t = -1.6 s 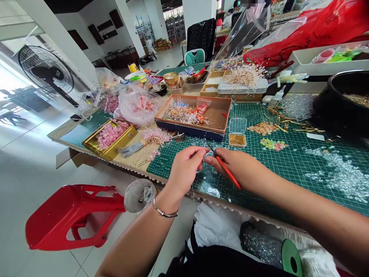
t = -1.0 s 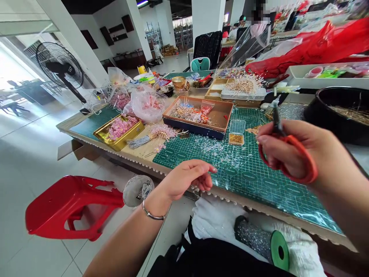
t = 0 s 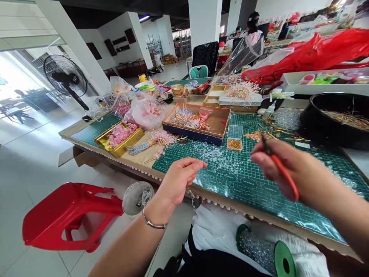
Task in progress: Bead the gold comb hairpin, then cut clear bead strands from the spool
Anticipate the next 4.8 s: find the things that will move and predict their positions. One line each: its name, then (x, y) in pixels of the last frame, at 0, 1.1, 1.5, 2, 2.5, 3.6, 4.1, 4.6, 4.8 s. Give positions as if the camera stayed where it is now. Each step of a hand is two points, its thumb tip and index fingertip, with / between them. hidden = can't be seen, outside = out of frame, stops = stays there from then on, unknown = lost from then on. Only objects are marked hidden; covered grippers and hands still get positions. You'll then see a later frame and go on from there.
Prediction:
red-handled scissors: (280, 167) (230, 163) (241, 185) (310, 177) hidden (231, 169) (307, 178) (275, 185) (266, 187)
clear bead strand: (192, 197) (197, 178) (199, 206) (183, 229) (188, 209) (197, 184) (185, 224) (177, 231) (180, 218)
left hand: (203, 163)/(207, 167) (214, 153)/(215, 159) (217, 172)/(220, 186) (204, 197)/(209, 205) (203, 174)/(204, 180) (216, 160)/(216, 168) (204, 201)/(209, 203) (196, 197)/(198, 201) (197, 179)/(201, 183)
right hand: (247, 158)/(252, 162) (215, 158)/(215, 155) (225, 177)/(232, 182) (277, 168)/(280, 170) unknown

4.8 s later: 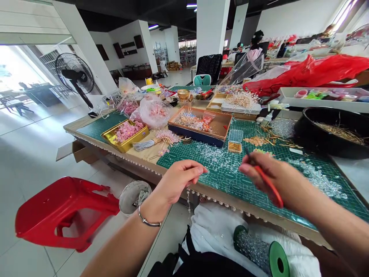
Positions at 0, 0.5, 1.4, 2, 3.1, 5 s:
red-handled scissors: (263, 177) (237, 176) (232, 157) (321, 174) (245, 190) (299, 187)
clear bead strand: (189, 201) (202, 177) (199, 170) (194, 210) (204, 186) (196, 203)
left hand: (204, 169)/(207, 173) (217, 155)/(219, 157) (214, 152)/(214, 157) (216, 188)/(219, 193) (219, 159)/(218, 163) (213, 171)/(215, 178)
right hand: (239, 171)/(245, 172) (219, 168)/(228, 175) (217, 155)/(222, 158) (284, 165)/(287, 168) (223, 178)/(232, 191) (262, 173)/(269, 183)

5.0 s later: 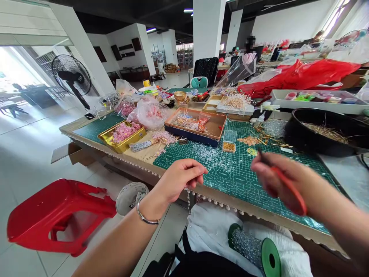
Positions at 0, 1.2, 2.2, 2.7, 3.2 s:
red-handled scissors: (282, 181) (222, 164) (263, 163) (297, 162) hidden
clear bead strand: (189, 199) (194, 178) (183, 224) (188, 206) (195, 187)
left hand: (205, 169)/(207, 175) (208, 157)/(212, 162) (205, 194)/(208, 196) (200, 176)/(199, 181) (205, 160)/(207, 164)
right hand: (249, 169)/(256, 179) (211, 157)/(211, 157) unknown

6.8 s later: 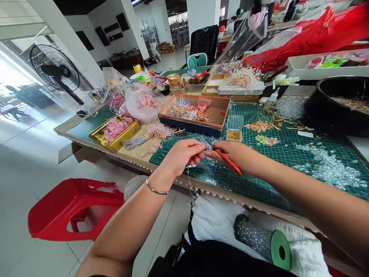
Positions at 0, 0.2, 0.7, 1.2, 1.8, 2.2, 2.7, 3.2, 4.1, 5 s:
red-handled scissors: (227, 159) (229, 160) (305, 174) (300, 178) (299, 156) (295, 155) (236, 186) (228, 163) (243, 200) hidden
clear bead strand: (190, 182) (190, 187) (180, 223) (179, 224) (183, 207) (178, 206) (192, 191) (192, 180) (182, 223) (164, 197)
left hand: (206, 147)/(207, 151) (211, 155)/(211, 161) (202, 192)/(206, 196) (204, 190)/(206, 194) (202, 183)/(206, 184) (197, 176)/(199, 179) (211, 155)/(212, 159) (211, 145)/(211, 149) (204, 201)/(215, 200) (160, 209)/(165, 218)
right hand: (206, 155)/(216, 158) (213, 155)/(213, 155) (266, 160)/(269, 165) (266, 167)/(270, 171) (267, 149)/(271, 153) (262, 149)/(268, 153) (212, 175)/(225, 181) (209, 158)/(225, 162) (219, 188)/(222, 184) unknown

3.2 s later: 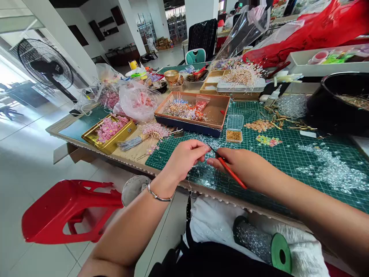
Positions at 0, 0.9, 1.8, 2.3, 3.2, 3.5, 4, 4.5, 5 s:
red-handled scissors: (228, 168) (249, 222) hidden hidden outside outside (322, 270) (318, 242) (312, 212)
clear bead strand: (189, 187) (177, 242) (159, 205) (166, 225) (154, 254) (149, 231) (191, 229) (187, 238) (188, 221)
left hand: (210, 148)/(210, 153) (202, 220)/(214, 215) (155, 219)/(160, 227) (165, 239)/(167, 248) (128, 254)/(139, 245) (96, 215)/(99, 205) (155, 232)/(161, 227) (211, 208)/(211, 214) (198, 187)/(198, 193)
right hand: (208, 162)/(224, 166) (220, 206)/(223, 199) unknown

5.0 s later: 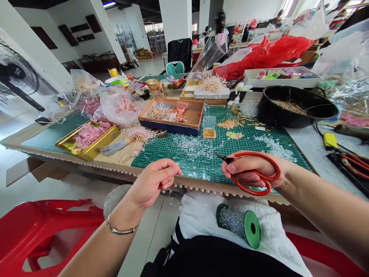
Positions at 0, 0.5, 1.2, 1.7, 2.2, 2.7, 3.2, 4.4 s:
red-handled scissors: (250, 169) (249, 163) (253, 163) (241, 155) (218, 167) (207, 155) (205, 149) hidden
clear bead strand: (172, 195) (170, 192) (168, 197) (169, 188) (174, 180) (175, 177) (174, 177) (165, 207)
left hand: (178, 168)/(179, 174) (180, 171)/(181, 176) (181, 172)/(184, 176) (182, 162)/(181, 168) (184, 142)/(188, 145) (190, 139)/(192, 141) (187, 140)/(189, 144) (180, 172)/(183, 178)
right hand: (228, 170)/(230, 178) (227, 163)/(230, 171) (230, 159)/(234, 168) (223, 156)/(235, 163) (198, 162)/(205, 164) (189, 152)/(202, 157) (190, 147)/(197, 149) unknown

